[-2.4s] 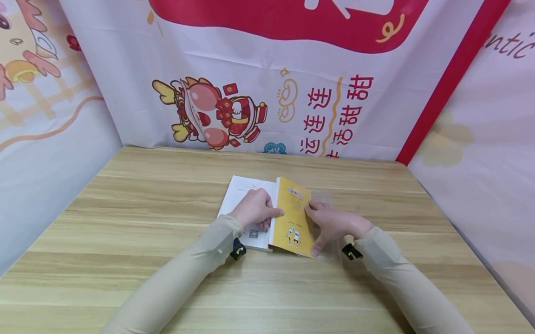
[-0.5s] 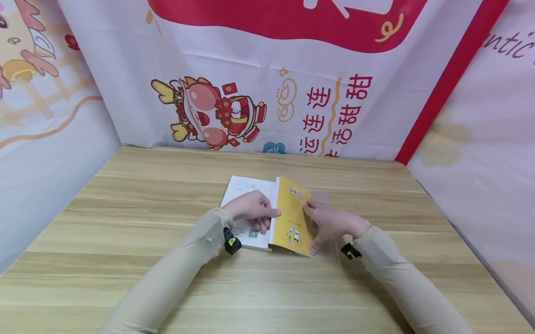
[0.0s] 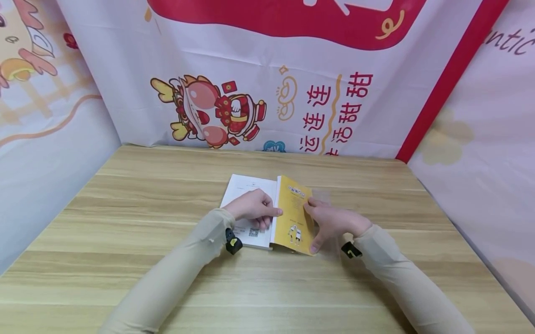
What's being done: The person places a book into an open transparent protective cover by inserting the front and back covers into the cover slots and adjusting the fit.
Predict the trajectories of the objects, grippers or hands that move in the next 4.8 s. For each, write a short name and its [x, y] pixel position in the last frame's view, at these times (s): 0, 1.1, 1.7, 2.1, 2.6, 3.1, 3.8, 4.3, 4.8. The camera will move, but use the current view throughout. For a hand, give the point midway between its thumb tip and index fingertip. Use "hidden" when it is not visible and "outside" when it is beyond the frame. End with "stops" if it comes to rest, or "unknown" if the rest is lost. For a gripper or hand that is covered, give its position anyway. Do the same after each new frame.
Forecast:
left hand: [273, 216] [273, 215] [277, 204] [276, 204] [277, 204] [277, 203] [281, 201] stops

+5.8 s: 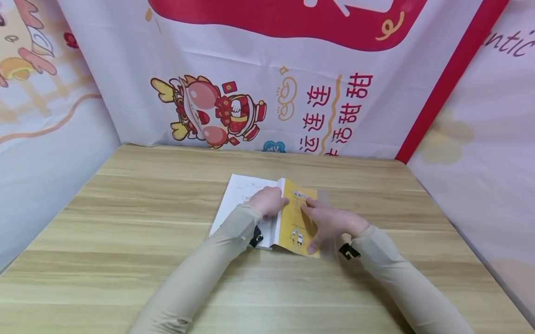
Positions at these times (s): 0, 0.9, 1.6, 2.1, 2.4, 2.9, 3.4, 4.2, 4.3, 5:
left hand: [281, 202] [279, 212] [277, 220] [279, 221] [279, 222] [274, 213] [274, 213] [275, 214] [275, 215] [273, 222]

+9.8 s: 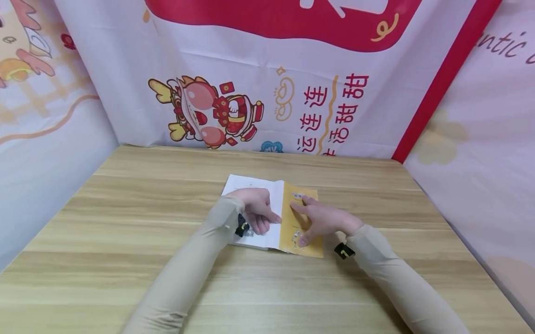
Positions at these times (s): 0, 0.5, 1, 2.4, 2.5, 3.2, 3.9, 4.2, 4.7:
right hand: [290, 222] [289, 222] [288, 222] [302, 199] [310, 191] [319, 189] [315, 192] stops

